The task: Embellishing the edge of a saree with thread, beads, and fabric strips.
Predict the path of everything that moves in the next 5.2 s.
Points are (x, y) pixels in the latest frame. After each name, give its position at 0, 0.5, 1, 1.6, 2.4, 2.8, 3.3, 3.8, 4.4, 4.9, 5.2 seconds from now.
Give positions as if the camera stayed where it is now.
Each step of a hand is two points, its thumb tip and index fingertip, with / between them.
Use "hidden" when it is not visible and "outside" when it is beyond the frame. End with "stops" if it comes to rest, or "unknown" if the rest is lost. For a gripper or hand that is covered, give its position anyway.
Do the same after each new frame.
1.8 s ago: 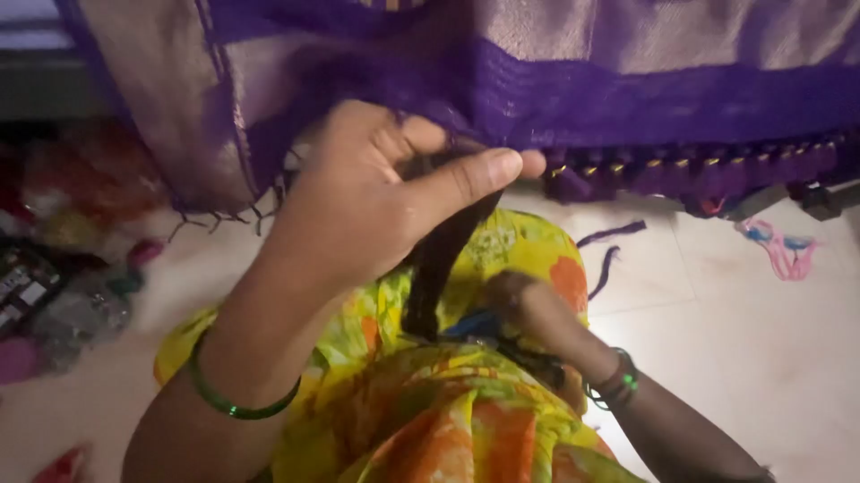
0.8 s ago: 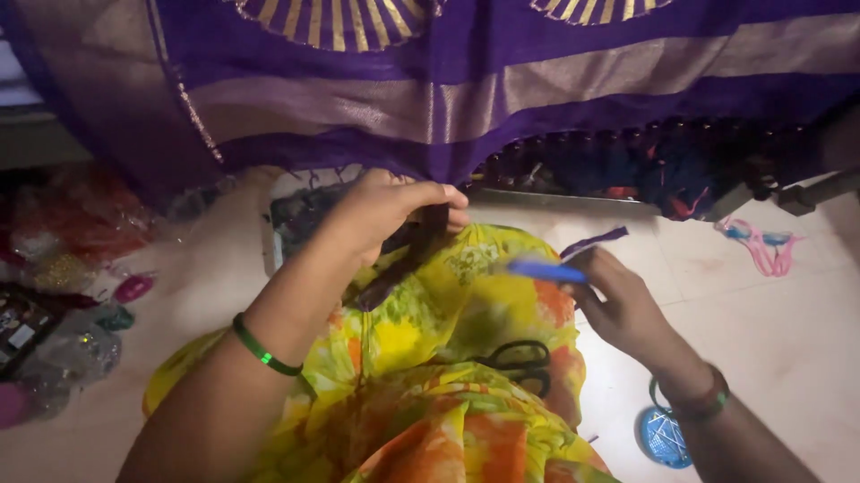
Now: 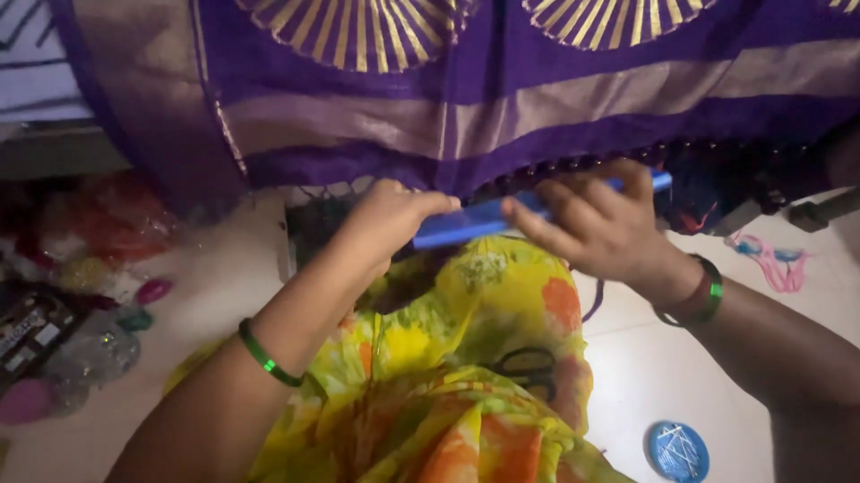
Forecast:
blue plastic comb: (535, 209) (490, 333) stops
purple thread bundle: (417, 271) (459, 232) (464, 244) (497, 267) (494, 274) (470, 275) (456, 286) (485, 295) (475, 283) (477, 284) (465, 296)
purple saree with gold pattern: (468, 83) (483, 86) (491, 86) (489, 92) (495, 94) (483, 97) (488, 95) (513, 112) stops
left hand: (452, 206)/(457, 221) (471, 239)/(474, 244) (460, 230)/(444, 212) (479, 214)/(488, 222) (462, 240)/(464, 235) (469, 241)/(484, 242) (451, 226)/(460, 218) (499, 235)/(512, 235) (482, 238)/(487, 229) (485, 238)/(490, 233) (490, 237)/(498, 236)
right hand: (517, 234)/(494, 229) (493, 324)/(484, 297) (488, 229)/(474, 246) (514, 269)/(492, 294) (501, 250)/(485, 270) (485, 298)/(476, 304) (485, 217)/(471, 239) (502, 252)/(500, 247) (495, 239)/(480, 245) (580, 171)/(577, 172) unknown

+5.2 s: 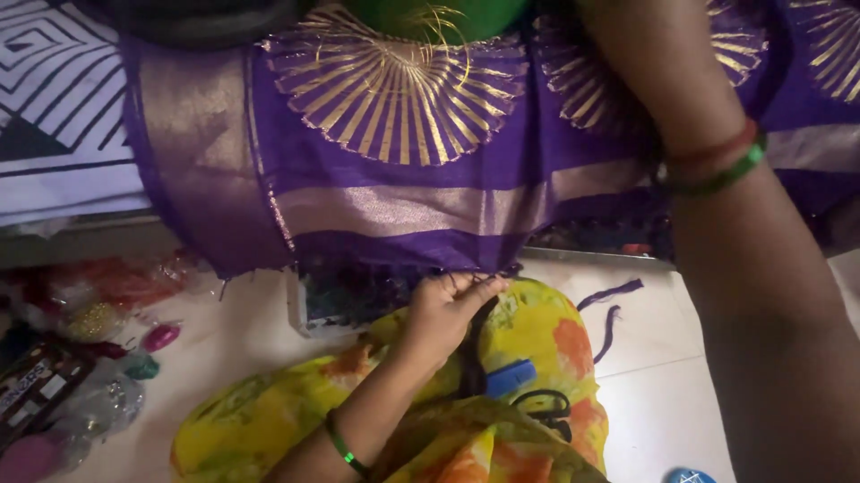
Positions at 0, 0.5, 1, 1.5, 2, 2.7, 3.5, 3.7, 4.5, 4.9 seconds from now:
purple thread bundle: (472, 343) (471, 345) (473, 333) (473, 345) (468, 350) (460, 341) (444, 366) (438, 365) (424, 369) (424, 367)
purple saree with gold pattern: (511, 164) (511, 164) (505, 156) (514, 161) (505, 158) (497, 152) (507, 141) (511, 139) (503, 139) (500, 141)
thin gold thread: hidden (505, 290) (489, 276) (479, 316) (476, 271) (479, 324) (433, 269) (426, 260) (457, 282) (463, 283)
left hand: (494, 285)/(502, 283) (497, 287)/(503, 293) (470, 277)/(482, 278) (480, 286)/(491, 285) (482, 286)/(495, 287) (461, 281)/(473, 284) (444, 284)/(446, 270) (437, 273)/(434, 260) (451, 286)/(448, 273) (441, 290)/(445, 281)

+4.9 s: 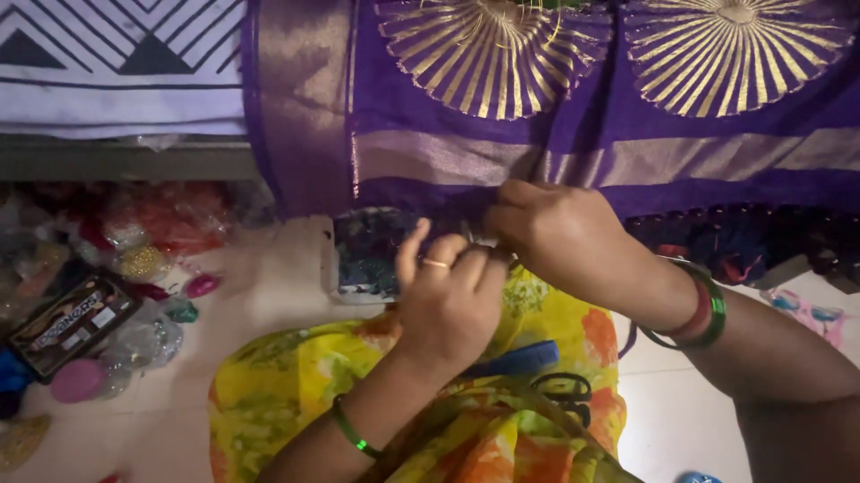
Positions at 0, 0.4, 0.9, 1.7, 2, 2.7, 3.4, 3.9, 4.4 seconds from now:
purple thread bundle: (461, 337) (460, 336) (467, 341) (482, 334) (498, 302) (503, 292) (507, 282) (517, 280) (528, 278)
purple saree with gold pattern: (578, 121) (575, 124) (561, 130) (571, 138) (570, 143) (566, 141) (569, 141) stops
thin gold thread: (512, 260) (516, 262) (520, 265) (525, 270) (520, 271) (528, 268) hidden hidden hidden
left hand: (492, 263)/(497, 255) (511, 274)/(513, 263) (499, 273)/(496, 262) (520, 280)/(513, 268) (512, 270)/(504, 263) (525, 282)/(526, 276) (526, 286)/(524, 283) (508, 286)/(504, 282) (519, 294)/(518, 291)
right hand: (509, 237)/(493, 227) (519, 287)/(517, 251) (533, 269)/(516, 250) (541, 269)/(534, 269) (535, 271)/(528, 272) (532, 271)/(532, 266) (549, 282)/(544, 267) (542, 282)/(529, 259) (561, 266)/(558, 261)

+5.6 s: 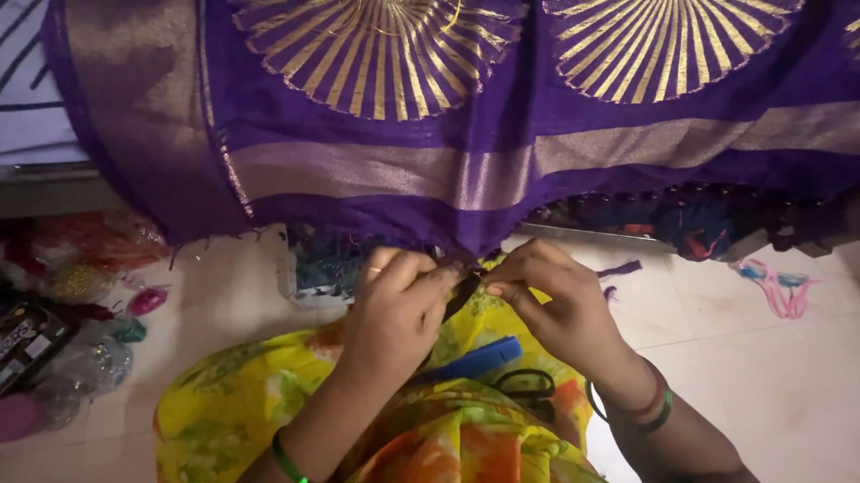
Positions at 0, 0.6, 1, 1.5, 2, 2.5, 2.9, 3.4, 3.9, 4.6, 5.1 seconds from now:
black-handled scissors: (517, 390) (517, 390) (517, 390) (517, 390) (517, 390) (517, 390) (517, 390) (517, 390) (517, 390) (513, 404) (563, 426)
purple thread bundle: (460, 295) (456, 300) (447, 290) (423, 331) (443, 318) (436, 335) (430, 350) (432, 340) (473, 304) (438, 331) (434, 330)
thin gold thread: (478, 275) (475, 274) (463, 269) (478, 263) (479, 266) (482, 259) (484, 280) (481, 272) (489, 273) (452, 271) (448, 255)
left hand: (447, 284)/(455, 270) (449, 288)/(454, 270) (449, 263)/(438, 265) (449, 259)/(445, 265) (470, 276)/(470, 272) (464, 276)/(457, 266) (478, 292)/(475, 290) (479, 294)/(475, 289) (455, 252)/(450, 259) (445, 292)/(445, 290) (434, 266)/(427, 264)
right hand: (495, 288)/(491, 279) (492, 283)/(490, 274) (502, 281)/(481, 267) (519, 276)/(497, 262) (503, 261)/(501, 233) (489, 277)/(474, 253) (488, 318)/(488, 281) (495, 294)/(492, 279) (520, 270)/(530, 268) (529, 430)/(519, 409) (599, 458)/(583, 437)

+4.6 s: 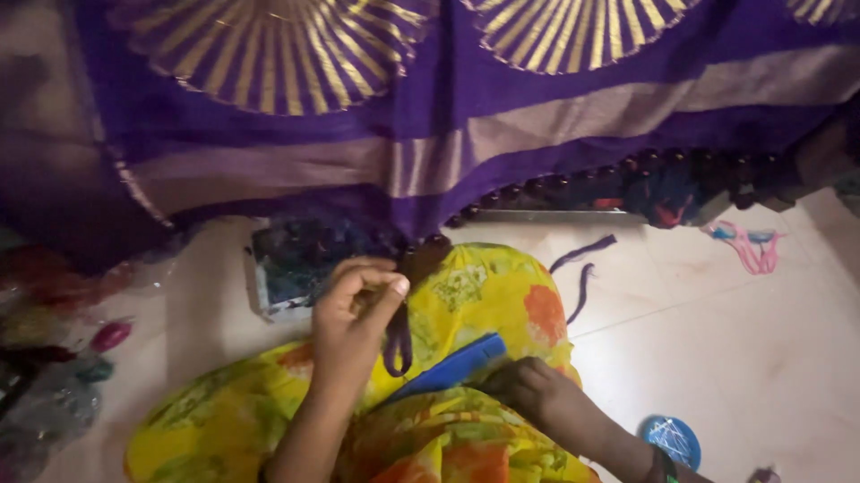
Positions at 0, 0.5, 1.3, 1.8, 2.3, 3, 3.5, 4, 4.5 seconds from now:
black-handled scissors: (489, 386) (544, 400) (508, 318) (561, 282) (554, 270) (493, 250) (504, 264) (486, 333) (484, 344)
purple thread bundle: (399, 326) (392, 326) (380, 337) (383, 326) (379, 326) (384, 326) (387, 324) (378, 316) (380, 322)
purple saree with gold pattern: (437, 107) (419, 95) (400, 82) (409, 76) (403, 73) (418, 72) (424, 79) stops
thin gold thread: (406, 263) (398, 247) (384, 248) hidden hidden hidden hidden hidden hidden
left hand: (401, 285)/(402, 283) (385, 260)/(376, 259) (373, 266)/(368, 268) (408, 228)/(421, 235) (410, 230)/(416, 233) (404, 247)/(414, 244) (393, 246)/(404, 246) (334, 258)/(347, 256) (390, 222)/(357, 195)
right hand: (508, 410)/(495, 390) (580, 425)/(564, 407) (534, 373)/(557, 365) (580, 352)/(595, 311) (574, 338)/(594, 292) (536, 307)/(531, 241) (541, 304)/(544, 280) (519, 374)/(508, 355) (425, 376)/(402, 369)

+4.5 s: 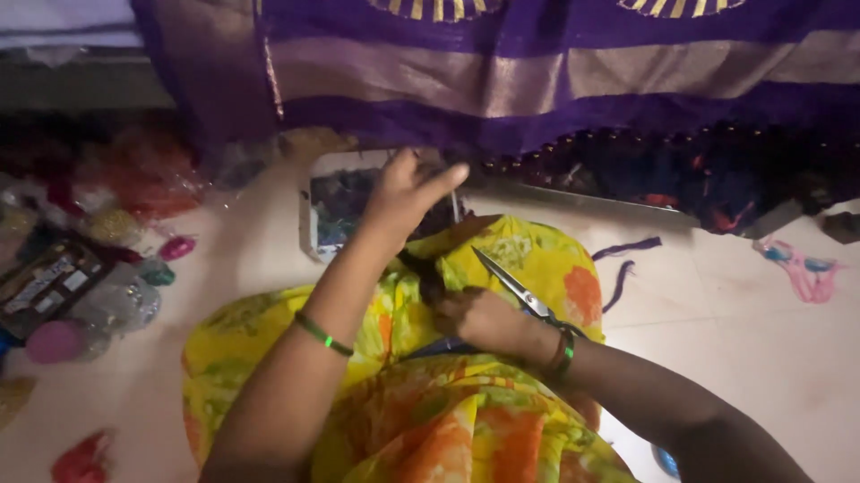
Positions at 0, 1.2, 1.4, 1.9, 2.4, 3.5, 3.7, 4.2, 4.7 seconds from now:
purple thread bundle: (426, 275) (619, 237) (691, 245) (517, 256) (593, 261) (524, 252) (569, 234) (627, 210) (427, 251)
purple saree with gold pattern: (524, 40) (505, 22) (502, 31) (519, 27) (519, 27) (521, 12) (509, 1) outside outside
left hand: (458, 174)/(428, 146) (480, 174)/(483, 172) (474, 184)/(480, 181) (483, 242)/(492, 253) (454, 317)/(450, 318) (494, 177)/(478, 192) (485, 174)/(480, 183) (451, 173)/(444, 180) (364, 298)/(359, 291)
right hand: (461, 333)/(440, 322) (671, 206)/(672, 194) (788, 189)/(776, 187) (528, 284)/(527, 269) (827, 212)/(805, 222) (501, 257)/(501, 247) (633, 222)/(635, 211) (642, 226)/(646, 211) (516, 236)/(515, 238)

